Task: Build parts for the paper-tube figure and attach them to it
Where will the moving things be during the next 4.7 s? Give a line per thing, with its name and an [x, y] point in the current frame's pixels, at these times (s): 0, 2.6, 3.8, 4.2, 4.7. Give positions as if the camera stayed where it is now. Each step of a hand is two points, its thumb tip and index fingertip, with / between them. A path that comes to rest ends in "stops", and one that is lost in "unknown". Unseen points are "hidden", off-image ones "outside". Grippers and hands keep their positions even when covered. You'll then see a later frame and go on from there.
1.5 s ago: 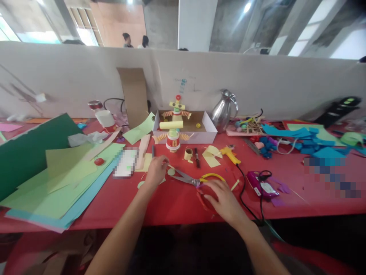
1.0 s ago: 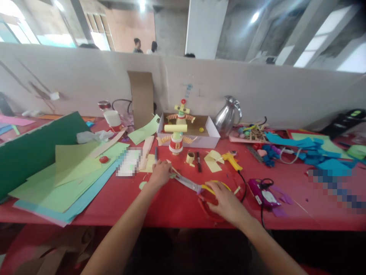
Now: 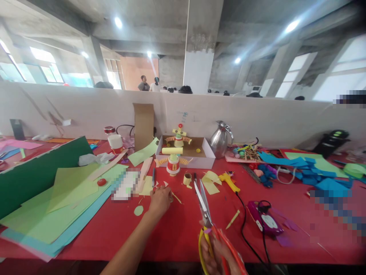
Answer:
scissors with red and yellow handles: [208, 225] hidden [188, 238] [187, 239] [187, 241]
left hand: [167, 198]/[171, 198] [176, 197]/[169, 197] [175, 202]/[166, 197] [173, 201]/[165, 196] [171, 200]/[163, 195]

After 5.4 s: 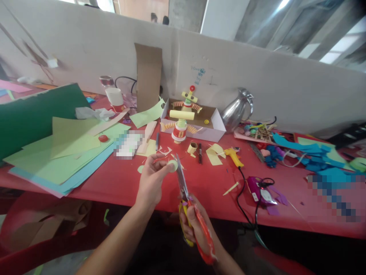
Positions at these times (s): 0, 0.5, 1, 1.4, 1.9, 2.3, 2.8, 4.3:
left hand: [173, 163]/[164, 156] [172, 162]/[163, 155] [171, 162]/[161, 155] [171, 161]/[161, 155] [169, 161]/[159, 155] [168, 161]/[159, 154] [167, 160]/[158, 154] [176, 172]/[170, 158]
right hand: [188, 205]/[180, 206] [187, 205]/[182, 210] [186, 206]/[182, 211] [186, 207]/[180, 210] [185, 210]/[178, 207] [185, 211]/[178, 206] [183, 212]/[177, 207] unknown

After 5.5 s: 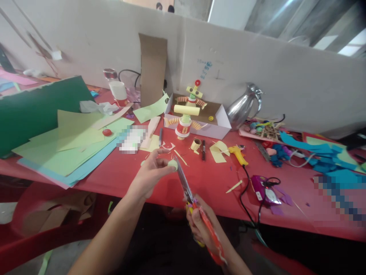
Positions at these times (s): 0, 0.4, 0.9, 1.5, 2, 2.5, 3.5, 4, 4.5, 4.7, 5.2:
scissors with red and yellow handles: [193, 205] [192, 204] [192, 205] [192, 205] [190, 206] [191, 206] [191, 206] [192, 206] [217, 190] [222, 188] [212, 189]
small light green paper circle: [173, 164] [172, 164] [171, 162] [169, 161] [168, 160] [168, 163] [167, 164] [167, 164] [155, 175] stops
left hand: [176, 166]/[170, 152] [175, 165]/[169, 152] [174, 164]/[167, 150] [171, 163]/[165, 149] [171, 161]/[165, 149] [173, 164]/[166, 151] [172, 165]/[167, 151] [172, 165]/[166, 155] [155, 176]/[160, 170] [150, 173]/[157, 167] [147, 165]/[145, 165]
right hand: [192, 207]/[185, 203] [191, 208]/[184, 203] [191, 208]/[184, 202] [190, 210]/[183, 205] [189, 211]/[182, 207] [189, 216]/[184, 208] [190, 214]/[183, 209] [190, 213]/[183, 209] [233, 189]/[209, 190] [232, 186]/[213, 189] [214, 188]/[203, 191]

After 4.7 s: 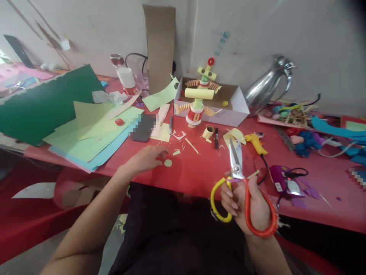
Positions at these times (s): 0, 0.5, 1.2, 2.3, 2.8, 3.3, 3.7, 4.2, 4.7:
scissors with red and yellow handles: [237, 176] [225, 177] [215, 187] [215, 187] [214, 188] [214, 188] [214, 190] [212, 191] [212, 192]
small light green paper circle: hidden [157, 152] [200, 149] [202, 153] [200, 152] [200, 154] [198, 153] [195, 152] [192, 150]
left hand: [161, 160]/[168, 154] [158, 152]/[156, 152] [203, 149]/[198, 150] [204, 152]/[196, 155] [203, 151]/[195, 154] [204, 153]/[196, 155] [202, 153]/[194, 154] [199, 150]/[193, 151] [197, 149]/[191, 150]
right hand: [249, 174]/[227, 177] [229, 175]/[216, 178] [218, 191]/[206, 182] [218, 190]/[205, 184] [218, 192]/[205, 185] [217, 191]/[206, 189] [216, 192]/[205, 190] [213, 193]/[203, 188] [212, 197]/[202, 189]

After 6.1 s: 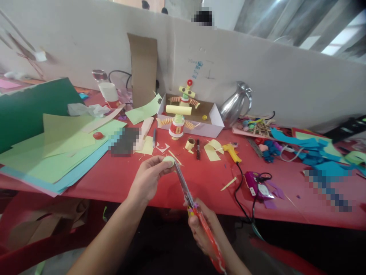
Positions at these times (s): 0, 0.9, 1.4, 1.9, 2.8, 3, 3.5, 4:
small light green paper circle: [169, 161] [171, 169] [172, 170] [172, 170] [170, 169] [170, 169] [168, 167] [167, 166]
left hand: [173, 161]/[169, 163] [177, 170]/[174, 172] [178, 170]/[174, 173] [178, 170]/[174, 173] [175, 170]/[171, 171] [174, 170]/[169, 171] [172, 170]/[168, 170] [168, 168]/[165, 169]

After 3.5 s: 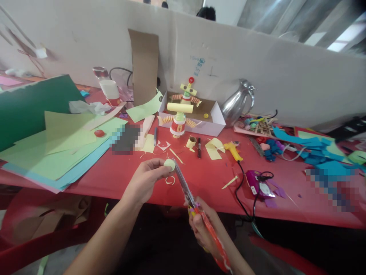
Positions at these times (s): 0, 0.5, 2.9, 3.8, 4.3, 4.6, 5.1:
scissors with red and yellow handles: [194, 207] [194, 207] [195, 210] [204, 186] [195, 164] stops
small light green paper circle: hidden hidden hidden [151, 175] [151, 175] [151, 175] [160, 179]
small light green paper circle: [169, 165] [168, 164] [168, 171] [147, 162] [142, 176] [144, 177] [148, 178]
left hand: [173, 167]/[170, 168] [170, 166]/[166, 166] [174, 171]/[170, 175] [152, 164]/[148, 164] [141, 176]/[145, 173] [142, 174]/[152, 174] [146, 193]/[152, 179]
right hand: [193, 214]/[185, 209] [194, 216]/[185, 211] [197, 218]/[186, 211] [197, 194]/[201, 186] [195, 174]/[191, 165] [182, 173]/[179, 169] [161, 191]/[160, 179]

